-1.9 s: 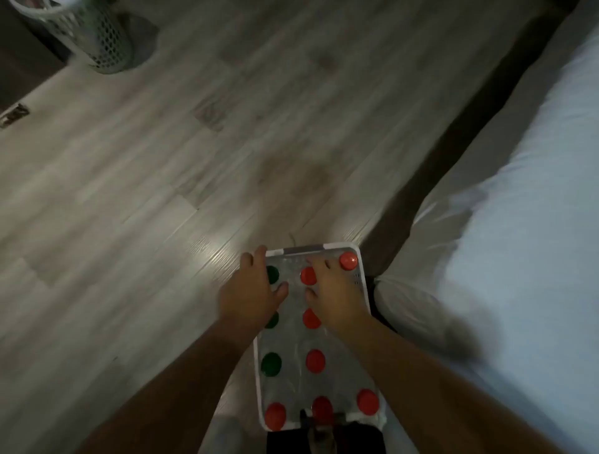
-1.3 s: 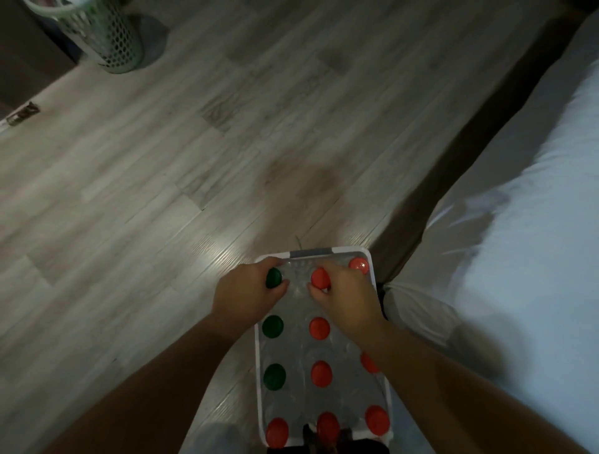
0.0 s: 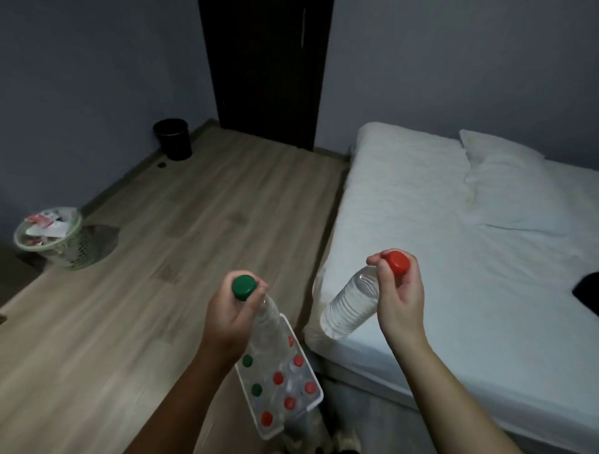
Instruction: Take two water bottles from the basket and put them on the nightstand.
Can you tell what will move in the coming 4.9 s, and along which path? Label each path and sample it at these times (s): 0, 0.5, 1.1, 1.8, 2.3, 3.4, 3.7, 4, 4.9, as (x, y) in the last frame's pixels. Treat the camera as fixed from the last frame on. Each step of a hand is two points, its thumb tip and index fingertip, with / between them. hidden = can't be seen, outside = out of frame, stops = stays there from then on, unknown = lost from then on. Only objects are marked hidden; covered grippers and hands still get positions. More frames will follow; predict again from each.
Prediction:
green-capped water bottle: (263, 323) (354, 363) outside outside outside outside outside outside outside
red-capped water bottle: (357, 300) (483, 400) outside outside outside outside outside outside outside
left hand: (265, 287)/(263, 285) (397, 306)/(381, 312) outside outside outside outside outside outside outside
right hand: (378, 259)/(377, 258) (527, 340)/(522, 357) outside outside outside outside outside outside outside

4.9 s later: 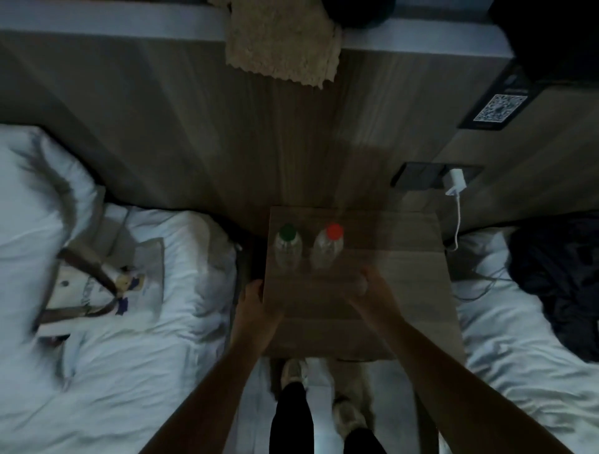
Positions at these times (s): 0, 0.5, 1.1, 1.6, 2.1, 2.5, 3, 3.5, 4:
left hand: (286, 296)/(271, 282) outside outside unknown
right hand: (340, 283)/(346, 277) (423, 436)/(416, 390) outside outside unknown

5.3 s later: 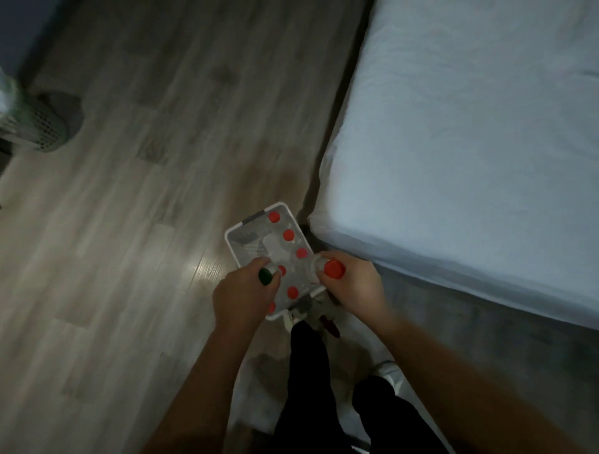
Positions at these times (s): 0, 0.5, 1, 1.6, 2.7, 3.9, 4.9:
green-capped water bottle: (269, 274) (453, 364) outside outside outside outside outside
red-capped water bottle: (325, 269) (523, 379) outside outside outside outside outside
left hand: (280, 267)/(270, 254) (493, 377)/(476, 345) outside outside outside outside outside
right hand: (317, 272)/(318, 260) (553, 400)/(557, 381) outside outside outside outside outside

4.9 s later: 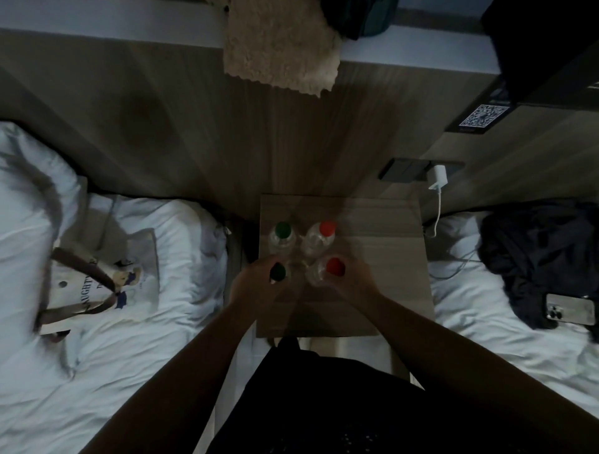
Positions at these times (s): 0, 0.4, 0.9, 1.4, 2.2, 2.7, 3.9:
left hand: (289, 275)/(284, 265) (282, 289)/(271, 270) (310, 402)/(283, 388) outside outside outside unknown
right hand: (320, 274)/(323, 265) (331, 290)/(336, 276) (383, 352)/(374, 324) (417, 446)/(393, 415) outside outside unknown

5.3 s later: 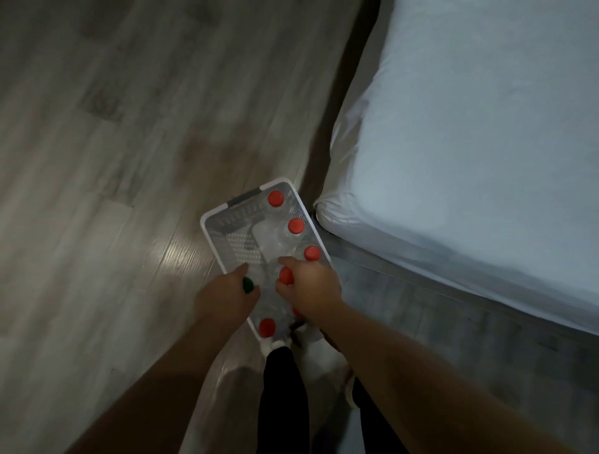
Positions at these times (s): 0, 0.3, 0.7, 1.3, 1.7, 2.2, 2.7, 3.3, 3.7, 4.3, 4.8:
green-capped water bottle: (249, 285) (256, 313) outside outside outside outside outside outside outside outside outside
red-capped water bottle: (285, 276) (325, 304) outside outside outside outside outside outside outside outside outside
left hand: (260, 281)/(250, 261) (273, 318)/(267, 280) outside/(472, 430) outside unknown
right hand: (281, 274)/(279, 261) (321, 315)/(320, 286) outside outside unknown

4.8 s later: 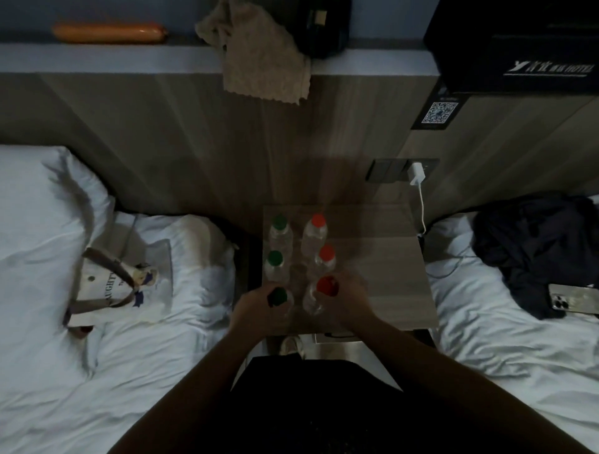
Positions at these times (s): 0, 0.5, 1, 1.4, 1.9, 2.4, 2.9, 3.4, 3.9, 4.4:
left hand: (292, 301)/(283, 284) (285, 291)/(280, 278) (285, 308)/(268, 293) (311, 384)/(280, 368) outside outside unknown
right hand: (314, 292)/(322, 282) (306, 286)/(317, 273) (319, 299)/(328, 281) (370, 348)/(365, 312) (394, 446)/(368, 392) outside outside unknown

